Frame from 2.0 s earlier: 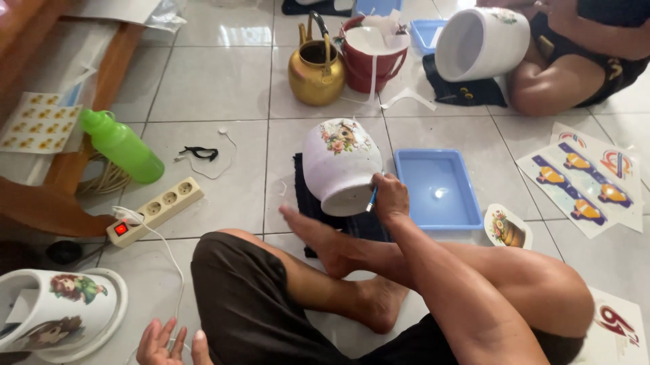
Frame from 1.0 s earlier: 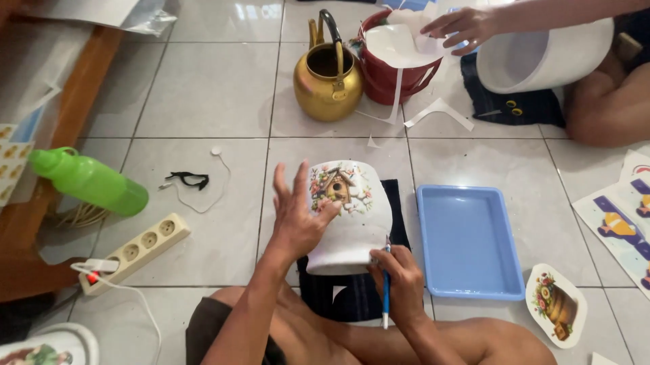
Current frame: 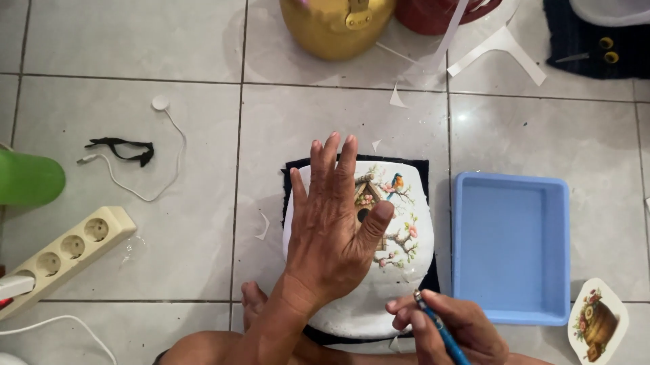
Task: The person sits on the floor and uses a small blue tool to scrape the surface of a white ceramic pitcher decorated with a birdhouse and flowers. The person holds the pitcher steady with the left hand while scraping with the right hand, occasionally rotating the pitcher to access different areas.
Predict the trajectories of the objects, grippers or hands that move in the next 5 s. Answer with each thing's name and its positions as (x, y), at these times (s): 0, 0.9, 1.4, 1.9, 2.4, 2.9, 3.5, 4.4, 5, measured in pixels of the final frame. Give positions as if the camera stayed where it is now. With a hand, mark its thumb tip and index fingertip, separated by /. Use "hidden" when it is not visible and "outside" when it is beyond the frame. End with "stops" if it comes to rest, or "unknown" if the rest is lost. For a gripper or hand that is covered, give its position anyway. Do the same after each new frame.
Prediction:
white ceramic pitcher with birdhouse decal: (359, 243) (362, 230) (358, 233) (358, 232) (356, 231) stops
blue craft knife: (443, 333) (441, 307) (470, 296) (466, 294) (460, 292) (458, 290) (463, 291) (433, 311) (435, 310)
left hand: (387, 206)/(352, 138) (397, 252)/(366, 142) (402, 252)/(363, 143) (401, 250)/(361, 142) stops
right hand: (420, 312)/(423, 293) (419, 292)/(421, 277) (422, 276)/(418, 274) (422, 276)/(417, 273) (416, 275)/(415, 270) (413, 272)/(412, 268) (415, 271)/(415, 270) (412, 283)/(416, 280) (419, 285)/(417, 277)

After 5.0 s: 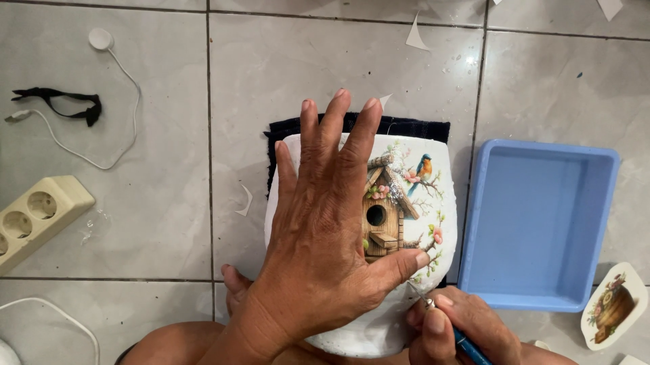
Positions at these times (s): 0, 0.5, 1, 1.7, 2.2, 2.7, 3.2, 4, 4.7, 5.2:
blue craft knife: (467, 346) (471, 348) (492, 342) (525, 325) (533, 322) (514, 339) (504, 340) (504, 337) (518, 339) (493, 342)
right hand: (446, 307)/(444, 295) (452, 308)/(448, 304) (451, 303)/(450, 295) (459, 295)/(459, 290) (461, 295)/(461, 290) (461, 307)/(457, 302) (455, 304)/(449, 301) (458, 303)/(454, 299) (466, 315)/(462, 301) (451, 306)/(445, 298)

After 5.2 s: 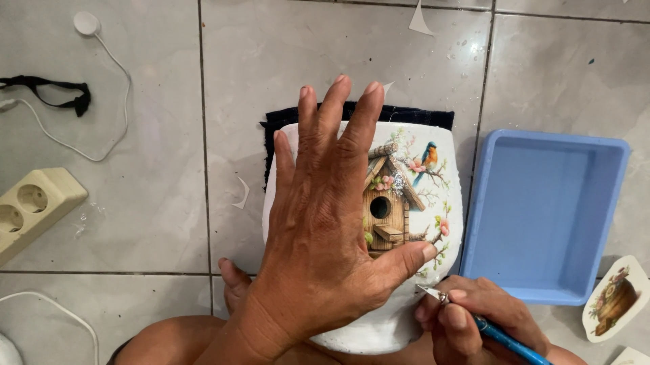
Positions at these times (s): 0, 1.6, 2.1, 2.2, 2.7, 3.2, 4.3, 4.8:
white ceramic pitcher with birdhouse decal: (364, 230) (378, 224) (386, 238) (388, 240) (395, 253) (382, 226) (386, 193) (385, 189)
blue craft knife: (503, 339) hidden hidden hidden (483, 256) outside (589, 291) (579, 280)
left hand: (432, 254)/(371, 92) (465, 239)/(406, 101) unknown

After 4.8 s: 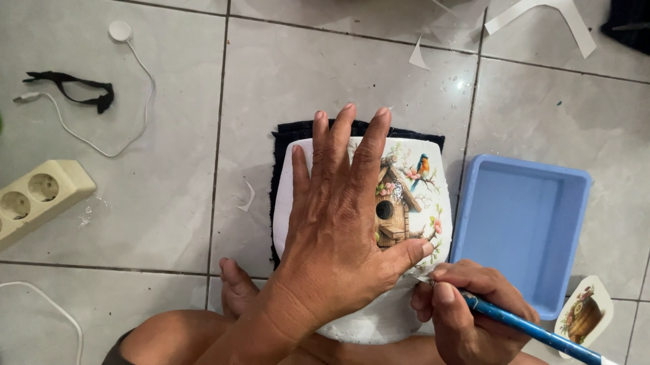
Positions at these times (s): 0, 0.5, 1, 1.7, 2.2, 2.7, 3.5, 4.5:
blue craft knife: (518, 323) (520, 311) (523, 288) (526, 272) (506, 342) (452, 339) (446, 339) (445, 336)
right hand: (444, 284)/(438, 278) (433, 275)/(443, 271) (440, 270)/(439, 266) (448, 268)/(443, 262) (460, 310)/(467, 296) (433, 310)/(442, 295) (429, 303)/(436, 299) (429, 298)/(429, 294)

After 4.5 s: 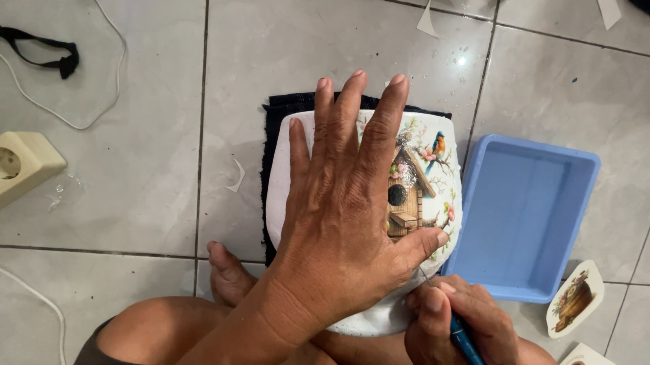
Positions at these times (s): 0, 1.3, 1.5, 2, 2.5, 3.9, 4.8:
blue craft knife: (459, 335) (453, 337) (438, 334) (435, 333) (434, 331) (506, 315) (518, 322)
right hand: (441, 293)/(441, 289) (430, 303)/(451, 290) (421, 300)/(447, 302) (421, 292)/(439, 292) (418, 291)/(436, 282) (432, 290)/(439, 270) (447, 289)/(453, 273)

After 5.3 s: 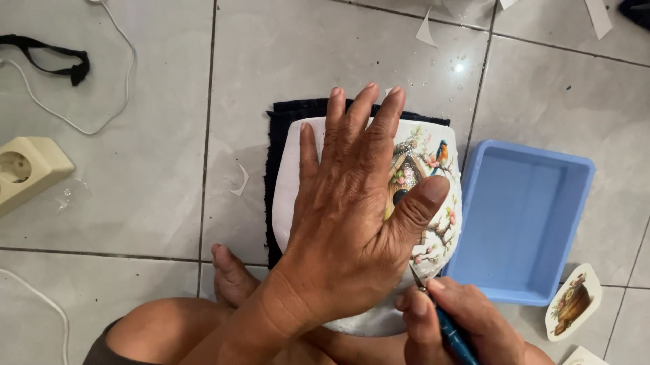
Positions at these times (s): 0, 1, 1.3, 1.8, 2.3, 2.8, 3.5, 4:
blue craft knife: (450, 331) (437, 330) (435, 329) (455, 321) (465, 319) (469, 320) (444, 330) (451, 330)
left hand: (437, 183)/(401, 93) (435, 176)/(393, 90) stops
right hand: (423, 299)/(431, 282) (414, 285)/(433, 277) (414, 290)/(429, 276) (412, 282)/(424, 275) (421, 285)/(429, 272) (423, 286)/(433, 274) (423, 292)/(441, 274) (429, 296)/(444, 279)

